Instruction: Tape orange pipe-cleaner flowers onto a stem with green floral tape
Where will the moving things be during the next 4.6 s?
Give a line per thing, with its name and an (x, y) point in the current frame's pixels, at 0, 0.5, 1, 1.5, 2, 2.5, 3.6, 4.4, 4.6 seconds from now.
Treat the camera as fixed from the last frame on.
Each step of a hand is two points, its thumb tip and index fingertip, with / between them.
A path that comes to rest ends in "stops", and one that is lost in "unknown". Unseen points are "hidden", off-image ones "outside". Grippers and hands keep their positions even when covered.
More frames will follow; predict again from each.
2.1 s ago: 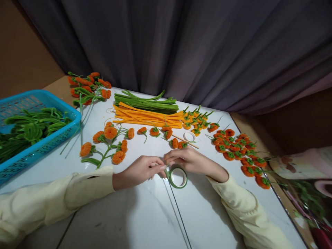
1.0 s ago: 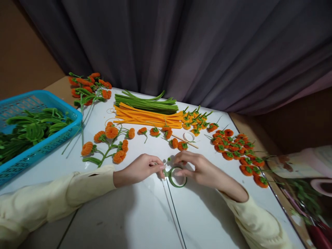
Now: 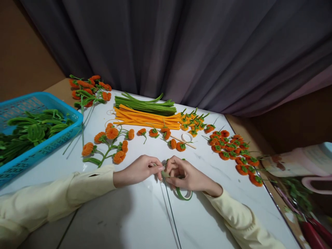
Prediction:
green floral tape roll: (183, 191) (185, 195) (190, 196) (187, 199) (188, 200) (188, 194) (188, 194) (195, 202) (195, 199)
wire stem with green bud: (170, 206) (171, 207) (170, 207) (171, 208) (171, 208) (170, 208) (172, 210) (171, 213) (171, 213)
left hand: (166, 167)/(165, 174) (165, 168)/(165, 174) (164, 170)/(162, 177) (165, 171)/(162, 177) (167, 172)/(163, 177) (167, 170)/(163, 176) (167, 172)/(159, 180) (166, 178)/(161, 183) (164, 180)/(160, 185)
right hand: (167, 181)/(170, 172) (167, 168)/(168, 174) (162, 178)/(162, 184) (161, 177)/(162, 185) (161, 177)/(162, 182) (166, 167)/(166, 167) (164, 166)/(166, 169) (164, 186)/(168, 191) (167, 181)/(168, 190)

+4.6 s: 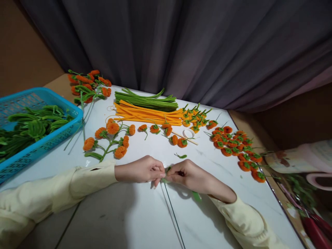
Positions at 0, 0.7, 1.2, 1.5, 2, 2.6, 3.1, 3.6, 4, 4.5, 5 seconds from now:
green floral tape roll: (197, 195) (201, 200) (198, 197) (198, 196) (195, 206) (202, 214) (205, 216) (205, 212) (204, 210) (199, 204) (196, 205)
wire stem with green bud: (172, 208) (171, 208) (172, 209) (174, 210) (170, 219) (190, 224) (185, 219) (186, 222) (188, 225) (194, 231) (186, 226)
left hand: (166, 176)/(162, 181) (164, 176)/(160, 182) (165, 178)/(161, 183) (167, 179)/(162, 185) (168, 192)/(162, 204) (171, 179)/(173, 182) (180, 181)/(164, 186) (177, 191)/(161, 191) (171, 196)/(160, 195) (173, 199)/(162, 198) (168, 204)/(162, 199)
right hand: (169, 177)/(170, 185) (169, 181)/(172, 189) (165, 183)/(174, 190) (169, 185)/(170, 190) (169, 205)/(163, 211) (176, 195)/(175, 201) (166, 193)/(170, 197) (164, 193)/(176, 201) (164, 193)/(174, 201) (167, 195)/(171, 203) (167, 196)/(167, 201)

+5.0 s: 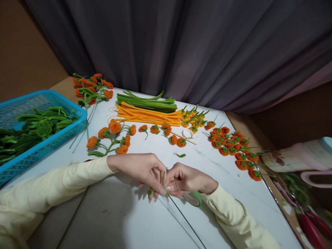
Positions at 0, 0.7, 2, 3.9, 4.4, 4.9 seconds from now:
green floral tape roll: (193, 198) (194, 200) (200, 193) (185, 180) stops
wire stem with green bud: (184, 216) (177, 219) (182, 209) (170, 178) (170, 180) (171, 182)
orange flower sprig with leaves: (112, 143) (112, 143) (112, 143) (111, 146) (115, 147) (125, 143)
left hand: (168, 197)/(162, 192) (161, 182)/(163, 203) (171, 167)/(168, 172) (125, 129)/(124, 121) (129, 129)/(129, 124) (136, 115)/(132, 115)
right hand: (166, 190)/(167, 195) (167, 193)/(164, 200) (171, 173)/(175, 181) (167, 161)/(166, 170) stops

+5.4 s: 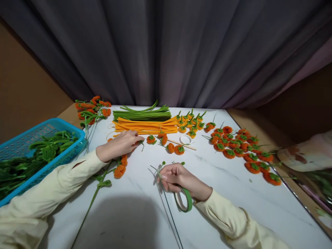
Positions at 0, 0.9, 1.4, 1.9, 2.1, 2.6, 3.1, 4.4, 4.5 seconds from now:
green floral tape roll: (183, 199) (183, 202) (187, 202) (192, 222) (191, 208) (188, 198) (191, 193) (183, 195) (182, 197)
wire stem with green bud: (169, 208) (171, 213) (174, 217) (186, 235) (181, 216) (173, 209) (176, 211) (169, 210) (169, 210)
small orange pipe-cleaner flower: (138, 142) (138, 142) (138, 142) (138, 142) (138, 142) (138, 142) (138, 142) (165, 153) (164, 154)
left hand: (139, 143)/(144, 140) (165, 175)/(159, 174) (167, 184)/(162, 182) (178, 193)/(180, 199) (172, 183)/(172, 163) (165, 167)/(159, 170) (164, 173)/(159, 178) (164, 158)/(171, 159) (162, 156)/(168, 157)
right hand: (160, 176)/(159, 183) (160, 179)/(164, 189) (166, 188)/(164, 195) (175, 209)/(175, 217) (172, 187)/(169, 196) (160, 171)/(163, 182) (162, 179)/(170, 189) (156, 177)/(155, 185) (156, 176)/(155, 185)

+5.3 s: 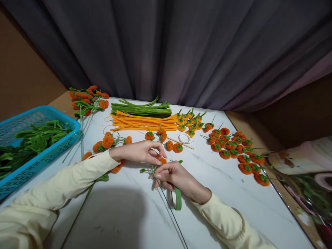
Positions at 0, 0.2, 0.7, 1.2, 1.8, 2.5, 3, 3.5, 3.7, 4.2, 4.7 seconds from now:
green floral tape roll: (176, 198) (177, 198) (179, 200) (181, 203) (181, 202) (183, 202) (183, 204) (187, 207) (185, 207) (186, 206) (188, 207)
wire stem with green bud: (170, 208) (174, 209) (174, 210) (176, 211) (177, 213) (175, 214) (174, 215) (174, 215) (174, 215) (176, 218) (178, 220)
small orange pipe-cleaner flower: (161, 160) (161, 160) (160, 165) (160, 167) (160, 166) (161, 169) (163, 169) stops
left hand: (162, 164)/(163, 158) (162, 164)/(166, 160) (164, 162)/(165, 166) (164, 166)/(164, 167) (160, 171)/(164, 171) (155, 179)/(165, 172) (161, 178)/(169, 172) (167, 170)/(170, 169) (164, 173)/(164, 173) (163, 175)/(166, 170) (167, 178)/(161, 184)
right hand: (154, 175)/(156, 183) (155, 175)/(155, 182) (156, 177)/(155, 185) (156, 181)/(158, 190) (159, 180)/(160, 191) (161, 185)/(162, 194) (165, 185)/(164, 194) (170, 188)/(168, 194) (167, 188)/(167, 195) (172, 188)/(170, 194) (172, 187)/(172, 192)

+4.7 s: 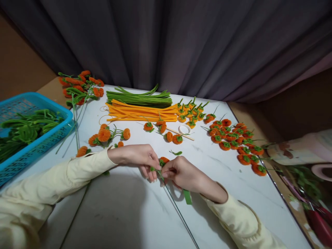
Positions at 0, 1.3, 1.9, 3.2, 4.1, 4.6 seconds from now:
green floral tape roll: (187, 196) (188, 203) (187, 205) (194, 219) (191, 222) (195, 216)
wire stem with green bud: (177, 209) (174, 212) (173, 212) (174, 218) stops
small orange pipe-cleaner flower: (164, 162) (166, 166) (166, 166) (167, 173) (168, 173) (169, 175)
left hand: (167, 169)/(160, 175) (171, 167)/(162, 178) (165, 177)/(164, 166) (170, 186)/(169, 175) (170, 188)/(166, 172) (170, 189)/(167, 173)
right hand: (172, 177)/(171, 182) (170, 184)/(165, 193) (170, 185)/(166, 190) (176, 196)/(172, 198) (164, 188)/(165, 199) (163, 192)/(164, 196)

